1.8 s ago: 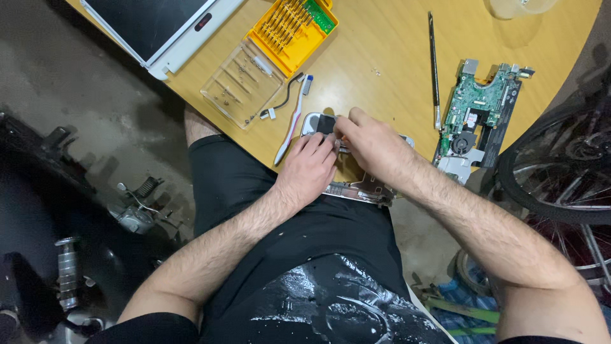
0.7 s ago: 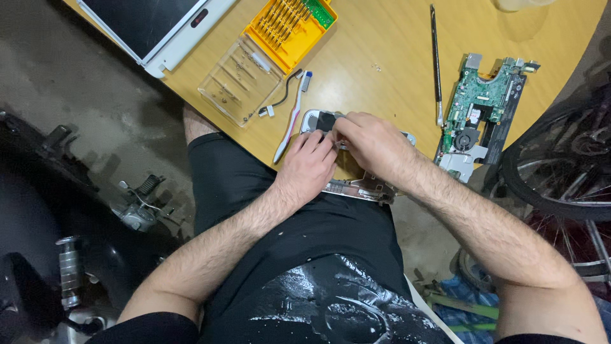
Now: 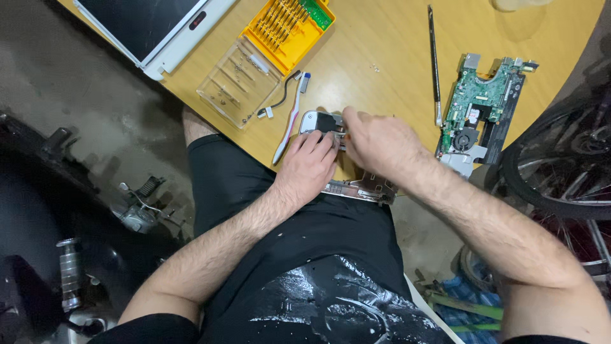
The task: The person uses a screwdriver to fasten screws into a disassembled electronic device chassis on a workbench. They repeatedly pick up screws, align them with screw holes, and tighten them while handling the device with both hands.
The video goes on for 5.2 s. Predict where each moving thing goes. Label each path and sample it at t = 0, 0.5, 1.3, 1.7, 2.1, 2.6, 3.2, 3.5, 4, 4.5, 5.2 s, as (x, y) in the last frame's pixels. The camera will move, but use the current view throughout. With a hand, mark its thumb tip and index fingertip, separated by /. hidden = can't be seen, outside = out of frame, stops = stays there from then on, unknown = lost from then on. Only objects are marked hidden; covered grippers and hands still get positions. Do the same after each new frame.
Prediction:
right hand: (351, 138)/(353, 130) (351, 139)/(361, 135) (351, 138)/(362, 142) (348, 144)/(344, 133) (344, 138)/(336, 125) (349, 136)/(348, 124) (343, 136)/(344, 128) (347, 138)/(343, 132) (344, 137)/(349, 131) (349, 131)/(354, 130) (344, 138)/(349, 132)

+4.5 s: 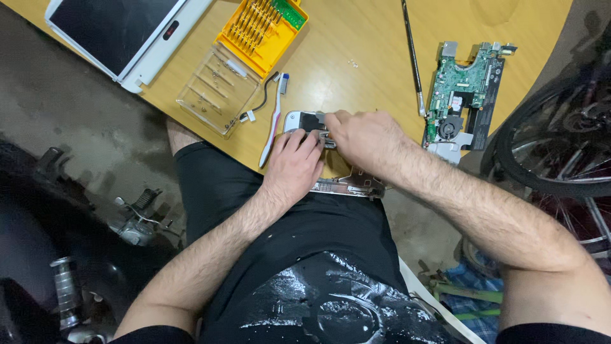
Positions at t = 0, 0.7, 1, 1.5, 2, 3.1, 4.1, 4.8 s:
left hand: (321, 159)/(322, 140) (319, 160)/(321, 143) (318, 160)/(320, 145) (319, 160)/(320, 144) (319, 158)/(321, 142) (318, 156)/(321, 141) (347, 152)/(347, 134) (352, 149)/(349, 124)
right hand: (331, 129)/(337, 127) (328, 136)/(333, 130) (326, 136)/(328, 130) (328, 137)/(322, 130) (329, 134)/(323, 127) (333, 135)/(326, 133) (383, 124)/(408, 115) (376, 116)/(394, 115)

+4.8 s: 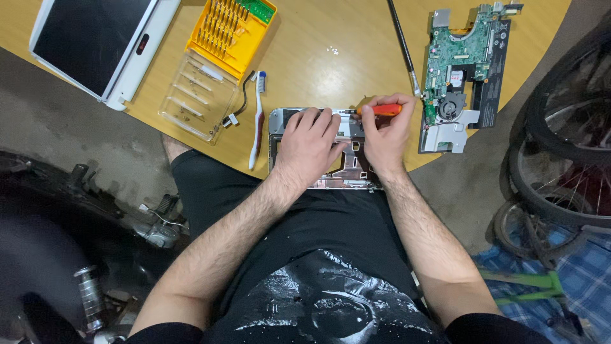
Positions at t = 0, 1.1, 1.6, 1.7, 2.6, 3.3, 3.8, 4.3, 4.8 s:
orange-handled screwdriver: (380, 111) (350, 112) hidden hidden hidden hidden hidden hidden hidden
right hand: (366, 104)/(384, 101) (354, 111)/(358, 108) (343, 114)/(360, 112) (347, 109)/(356, 107) (345, 114)/(358, 106) (355, 104)/(360, 106) (354, 113)/(360, 106) (355, 107)/(363, 113) (362, 106)/(367, 109)

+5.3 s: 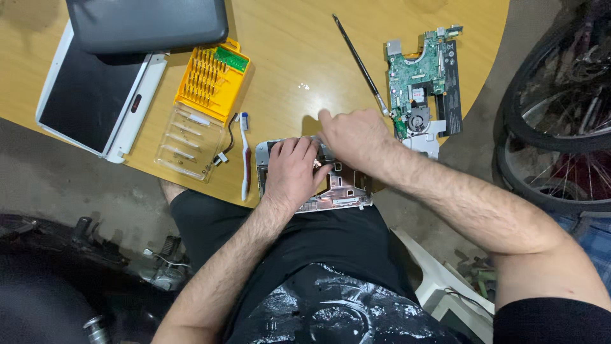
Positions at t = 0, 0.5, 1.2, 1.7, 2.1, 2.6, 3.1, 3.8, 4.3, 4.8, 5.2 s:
orange-handled screwdriver: hidden hidden hidden hidden hidden (347, 117) (342, 91) (340, 91) (347, 107) (349, 106) (349, 117)
tiny silver screw: hidden hidden hidden hidden hidden hidden hidden (306, 90) (308, 115) (310, 115) (310, 125)
left hand: (328, 167)/(315, 145) (328, 167)/(314, 145) (328, 167)/(316, 144) (328, 167)/(315, 144) (328, 168)/(315, 143) (329, 169)/(315, 140) (329, 169)/(316, 139) (322, 168)/(310, 144) (310, 145)/(304, 135) (311, 119)/(308, 118) (295, 123)/(296, 117)
right hand: (327, 130)/(335, 130) (333, 128)/(334, 129) (327, 134)/(328, 132) (333, 131)/(329, 131) (331, 127)/(328, 129) (328, 124)/(332, 116) (334, 87)/(340, 81) (332, 88)/(338, 83) (343, 102)/(348, 98) (343, 104)/(349, 97) (342, 114)/(348, 109)

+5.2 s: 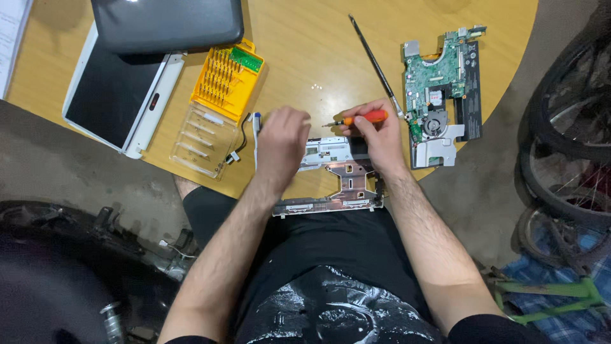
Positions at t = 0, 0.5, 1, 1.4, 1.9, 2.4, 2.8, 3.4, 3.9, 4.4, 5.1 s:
orange-handled screwdriver: (363, 118) (348, 139) (345, 141) (345, 141) (347, 139) (347, 140) (344, 137) (324, 141) (314, 140) hidden hidden
left hand: (308, 124)/(309, 118) (312, 157)/(311, 154) (315, 158)/(312, 147) (321, 158)/(313, 143) (324, 163)/(312, 144) (328, 161)/(312, 142) (326, 162)/(311, 144) stops
right hand: (356, 115)/(362, 110) (330, 139)/(342, 133) (329, 142)/(339, 136) (329, 142)/(338, 137) (331, 140)/(341, 134) (331, 139)/(341, 134) (330, 140)/(346, 128) (317, 143)/(322, 137) (315, 140)/(327, 133) (316, 131)/(337, 136) (310, 126)/(334, 129)

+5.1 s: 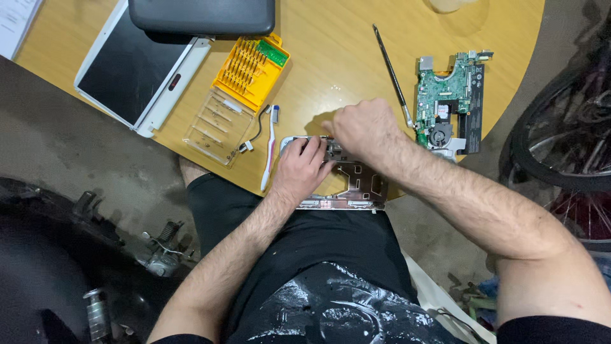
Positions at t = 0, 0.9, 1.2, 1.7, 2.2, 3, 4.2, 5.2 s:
orange-handled screwdriver: hidden hidden hidden (334, 136) hidden hidden (330, 139) (373, 106)
right hand: (327, 122)/(349, 128) (332, 126)/(348, 129) (334, 133)/(347, 129) (335, 135)/(344, 126) (337, 132)/(348, 136) (337, 132)/(343, 131) (336, 137)/(339, 134) (373, 103)/(376, 97)

